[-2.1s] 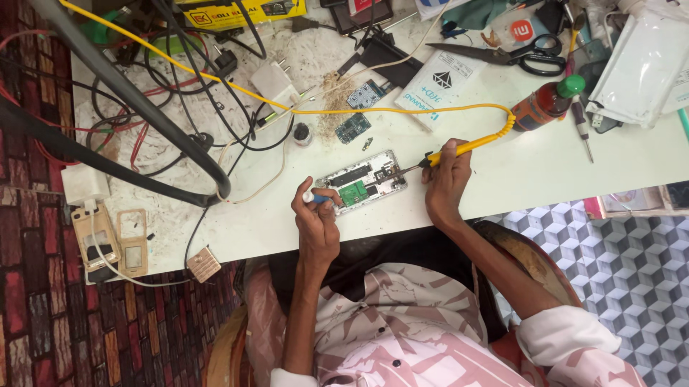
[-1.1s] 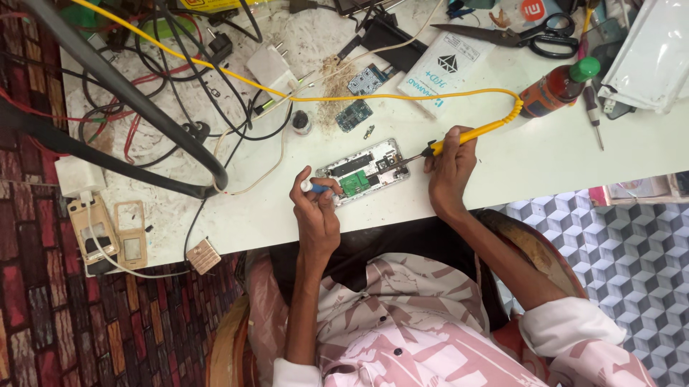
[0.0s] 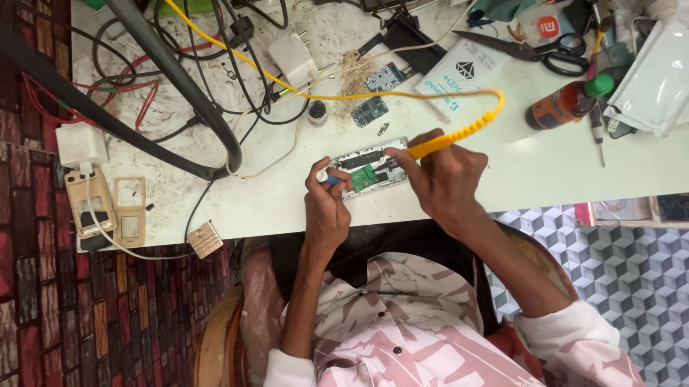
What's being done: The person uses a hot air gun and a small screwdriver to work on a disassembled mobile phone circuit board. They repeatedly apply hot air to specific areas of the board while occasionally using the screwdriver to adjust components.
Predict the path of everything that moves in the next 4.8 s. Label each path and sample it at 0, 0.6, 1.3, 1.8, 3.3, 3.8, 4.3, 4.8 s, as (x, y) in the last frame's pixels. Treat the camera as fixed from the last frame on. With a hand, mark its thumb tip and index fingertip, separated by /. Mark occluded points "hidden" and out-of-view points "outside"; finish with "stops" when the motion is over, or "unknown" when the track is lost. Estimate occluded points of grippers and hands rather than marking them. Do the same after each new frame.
yellow soldering iron: (428, 147) (425, 158) (418, 130) (420, 125) (436, 131) (465, 120) (461, 132) (461, 135)
right hand: (392, 150)/(415, 147) (393, 157)/(386, 145) (384, 137)/(397, 142) (397, 140)/(409, 129) (398, 131)/(423, 137) (469, 103)/(471, 112) (459, 118)/(460, 127) (461, 118)/(464, 128)

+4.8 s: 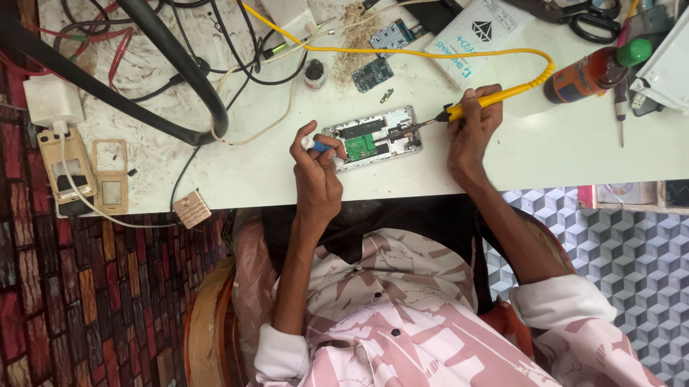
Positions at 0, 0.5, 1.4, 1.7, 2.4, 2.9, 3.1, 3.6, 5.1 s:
yellow soldering iron: (469, 106) (468, 108) (467, 107) (464, 109) (454, 120) (451, 120) (453, 122) (460, 128) (486, 106)
small blue screwdriver: (321, 146) (317, 146) (317, 147) (315, 148) (316, 148) (319, 145) (321, 145) (330, 143) (333, 136)
left hand: (327, 147)/(314, 122) (324, 147)/(312, 122) (323, 149)/(309, 124) (322, 149)/(310, 125) (321, 148)/(310, 123) (325, 146)/(312, 121) (328, 147)/(313, 121) (337, 145)/(324, 120) (337, 137)/(323, 107)
right hand: (471, 88)/(474, 99) (471, 89)/(474, 97) (470, 91)/(469, 100) (467, 92)/(465, 102) (447, 108)/(454, 111) (447, 106)/(454, 109) (443, 110)/(452, 113) (443, 118)/(451, 123) (494, 95)/(480, 100)

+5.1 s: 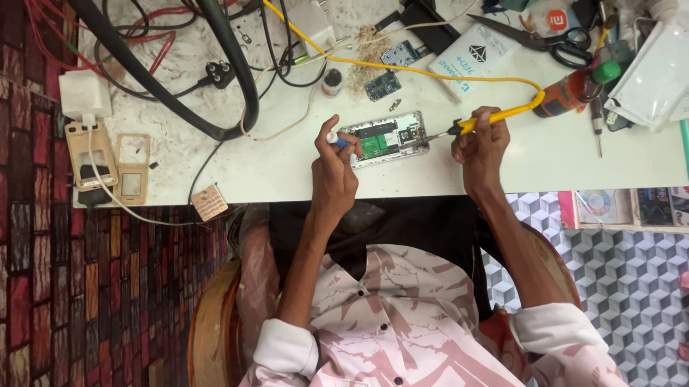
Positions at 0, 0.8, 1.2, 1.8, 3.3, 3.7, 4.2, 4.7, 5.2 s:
yellow soldering iron: (480, 121) (476, 124) (477, 127) (473, 132) (479, 136) (467, 130) (456, 135) (459, 132) (460, 139)
small blue screwdriver: (342, 143) (340, 144) (339, 143) (339, 145) (334, 148) (331, 146) (327, 143) (330, 143) (312, 156)
left hand: (346, 144)/(334, 116) (344, 147)/(331, 119) (342, 146)/(330, 118) (337, 155)/(327, 117) (335, 150)/(316, 120) (332, 151)/(310, 119) (327, 147)/(302, 116) (330, 146)/(311, 116) (311, 157)/(313, 149)
right hand: (488, 112)/(475, 117) (482, 112)/(475, 118) (483, 115)/(478, 120) (466, 120)/(470, 125) (486, 125)/(482, 128) (473, 122)/(467, 125) (455, 127)/(454, 130) (461, 125)/(459, 127) (462, 132)/(459, 133)

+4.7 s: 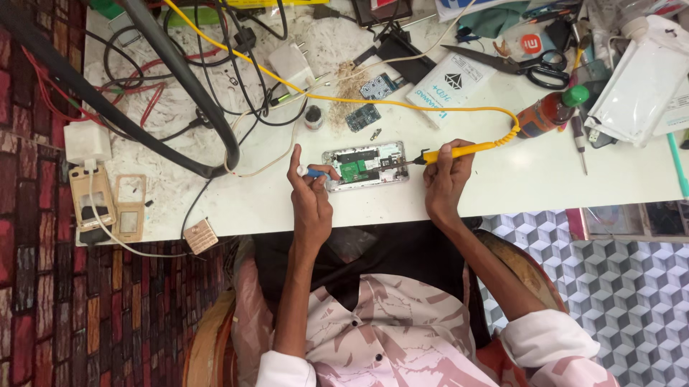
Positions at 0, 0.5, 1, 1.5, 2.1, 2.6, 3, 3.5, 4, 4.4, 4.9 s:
small blue screwdriver: (315, 173) (297, 188) (306, 178) (296, 170) stops
green circuit board: (353, 171) (353, 171) (353, 171) (356, 171) (357, 172) (356, 173) (357, 175) (360, 174) (362, 176) (360, 179) (358, 184)
left hand: (319, 175)/(299, 146) (301, 186)/(303, 178) (298, 198)/(317, 172) (343, 183)/(343, 167) (341, 188)/(353, 174) (346, 190)/(343, 161) (351, 194)/(345, 171) (354, 188)/(349, 168) (365, 190)/(360, 151) (350, 174)/(347, 172) (343, 177)/(334, 176)
right hand: (448, 147)/(447, 148) (449, 153)/(448, 154) (454, 150)/(445, 151) (460, 146)/(448, 151) (462, 143)/(450, 149) (464, 141)/(452, 148) (467, 140)/(453, 146) stops

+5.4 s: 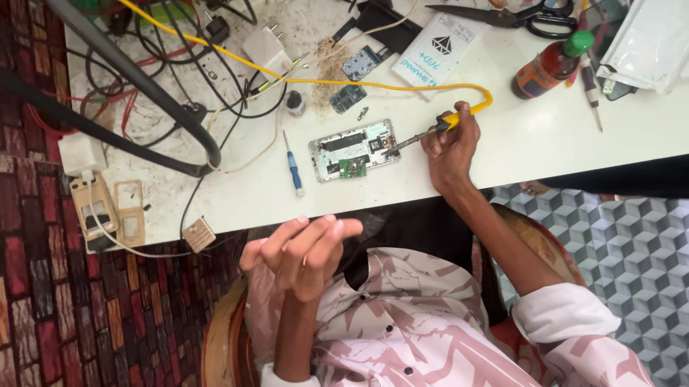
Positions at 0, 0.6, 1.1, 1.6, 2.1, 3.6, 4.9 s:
small blue screwdriver: (293, 167) (293, 167) (293, 167) (292, 162) (292, 157) (312, 153) (296, 155)
left hand: (355, 223)/(342, 233) (348, 183)/(356, 174) (348, 179)/(361, 161) (344, 181)/(322, 135) (321, 178)/(293, 158) (310, 154)/(311, 141) (291, 155)/(285, 130)
right hand: (468, 104)/(452, 106) (466, 106)/(452, 106) (468, 105)/(452, 106) (470, 104)/(454, 107) (458, 98)/(448, 115) (460, 111)/(454, 114) (453, 109)/(448, 115)

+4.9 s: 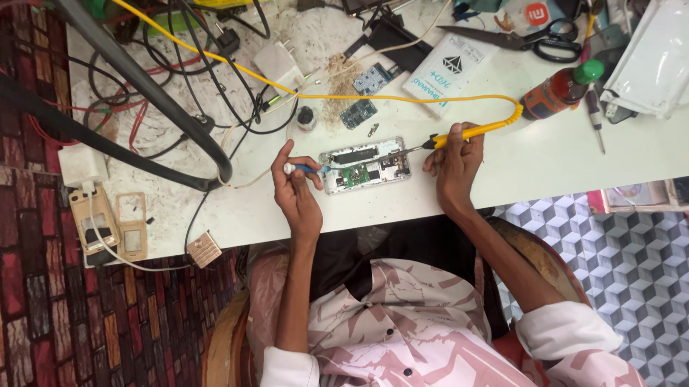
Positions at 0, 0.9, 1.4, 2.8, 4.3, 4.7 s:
yellow soldering iron: (453, 138) (454, 139) (454, 141) (437, 147) (411, 143) (422, 146)
left hand: (297, 168)/(291, 142) (293, 170)/(288, 143) (316, 171)/(298, 143) (320, 169)/(298, 139) (314, 166)/(294, 139) (315, 165)/(296, 138)
right hand: (458, 126)/(452, 131) (460, 126)/(452, 131) (459, 129)/(452, 134) (397, 144)/(412, 149) (379, 141)/(392, 149) (389, 145)/(394, 146)

